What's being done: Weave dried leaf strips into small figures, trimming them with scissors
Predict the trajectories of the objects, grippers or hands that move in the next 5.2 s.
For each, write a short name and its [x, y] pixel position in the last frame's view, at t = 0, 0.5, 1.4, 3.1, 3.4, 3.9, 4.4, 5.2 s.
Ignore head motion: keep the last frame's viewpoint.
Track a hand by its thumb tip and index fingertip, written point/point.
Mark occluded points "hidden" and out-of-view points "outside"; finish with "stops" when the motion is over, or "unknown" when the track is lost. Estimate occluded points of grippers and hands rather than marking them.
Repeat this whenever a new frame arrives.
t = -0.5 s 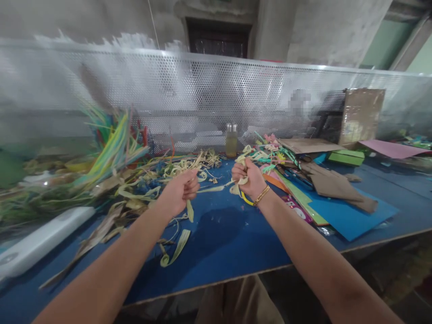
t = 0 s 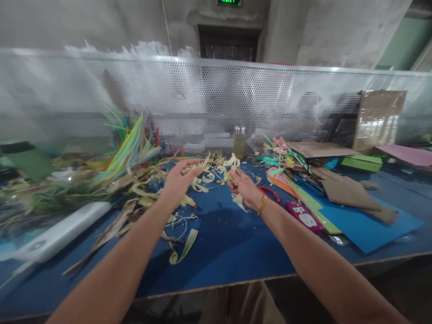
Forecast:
tangled pale leaf cluster: [234, 175] [234, 172] [235, 168] hidden [243, 168] [245, 166] hidden hidden
bunch of pale leaf strips: [196, 182] [191, 173] [201, 194] [215, 196] [204, 183] [180, 182] [147, 158] [164, 159]

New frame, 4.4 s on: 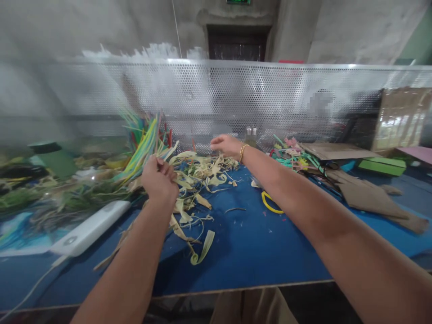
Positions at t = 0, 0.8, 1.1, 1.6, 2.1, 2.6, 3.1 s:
bunch of pale leaf strips: [169, 160] [184, 161] [207, 180] [197, 181] [179, 167] stops
left hand: [159, 155]/[162, 165] [175, 155]/[176, 164] [212, 170]/[210, 176] [201, 163]/[196, 173] [170, 156]/[171, 164] [169, 153]/[168, 160] [164, 152]/[167, 161]
right hand: [212, 151]/[213, 149] [229, 174]/[226, 174] [232, 173]/[228, 176] [216, 158]/[214, 155] [224, 176]/[226, 173] [222, 182]/[218, 183] [213, 165]/[214, 167]

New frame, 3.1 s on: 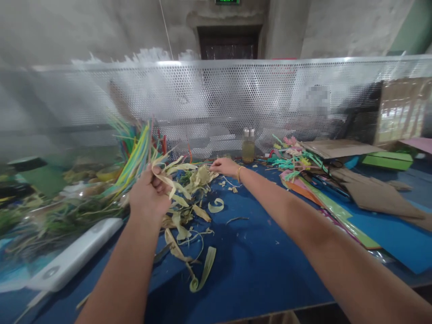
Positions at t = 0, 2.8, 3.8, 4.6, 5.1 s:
bunch of pale leaf strips: [170, 180] [121, 180] [212, 200] [231, 192] [228, 193]
curled dried leaf strips: hidden [201, 152] [276, 157] [256, 166] [271, 167]
left hand: [154, 164]/[158, 174] [115, 170]/[110, 180] [217, 183]/[211, 194] [233, 178]/[229, 187] [226, 171]/[227, 177]
right hand: [210, 172]/[211, 173] [197, 163]/[201, 164] [257, 164]/[259, 173] [243, 177]/[244, 179] [257, 170]/[257, 175]

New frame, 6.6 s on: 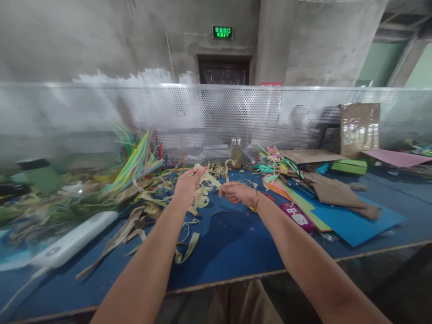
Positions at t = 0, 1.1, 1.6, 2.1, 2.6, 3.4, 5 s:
bunch of pale leaf strips: [200, 181] hidden [200, 183] [195, 189] [202, 190] [182, 184] [179, 188]
curled dried leaf strips: [227, 178] [226, 194] [218, 190] [233, 172] [221, 179] [232, 176] [228, 178]
right hand: [220, 188]/[223, 197] [220, 194]/[217, 199] [228, 207]/[220, 201] [231, 185]/[230, 183] [213, 192]/[215, 189] [226, 181]/[226, 184] [223, 184]/[229, 185]

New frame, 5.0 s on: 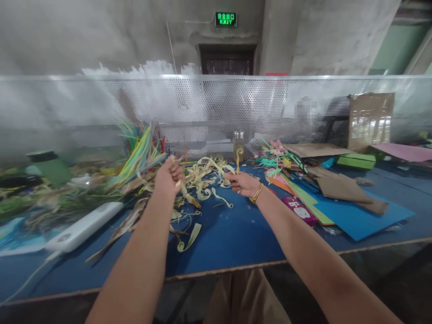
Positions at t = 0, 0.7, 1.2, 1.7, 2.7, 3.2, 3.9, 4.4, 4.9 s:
bunch of pale leaf strips: [181, 180] [206, 181] [196, 178] [199, 176] [190, 175] [207, 178] [192, 173] [202, 171] hidden
curled dried leaf strips: [229, 171] [225, 176] [222, 181] [224, 175] [225, 173] [218, 178] [221, 172] [221, 177] [225, 174]
left hand: [177, 158]/[175, 164] [219, 174]/[208, 177] [198, 162]/[189, 168] [197, 164]/[198, 162] [183, 158]/[187, 156] [202, 164]/[205, 161] [198, 174]/[194, 171] [208, 173]/[206, 176] [221, 177]/[218, 183]
right hand: [224, 176]/[230, 178] [219, 174]/[221, 182] [217, 185]/[218, 191] [218, 178]/[225, 182] [222, 180]/[226, 181] [208, 189]/[217, 188] [218, 179]/[226, 179] [220, 178]/[219, 180] [224, 170]/[220, 173]

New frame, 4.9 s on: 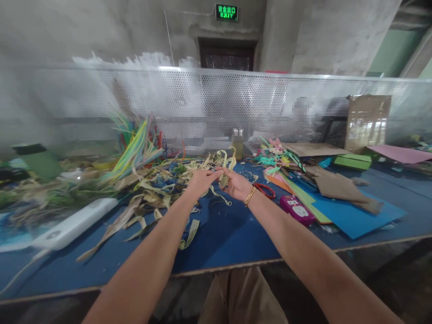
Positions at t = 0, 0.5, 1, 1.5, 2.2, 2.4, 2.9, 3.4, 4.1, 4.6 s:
right hand: [223, 168]/[219, 171] [229, 165]/[219, 169] [221, 171]/[221, 174] [225, 173]/[224, 175] [222, 176]/[225, 176] [222, 173]/[225, 176] [223, 171]/[223, 172] [220, 174]/[223, 172] [217, 176]/[220, 177] [217, 179]/[222, 181]

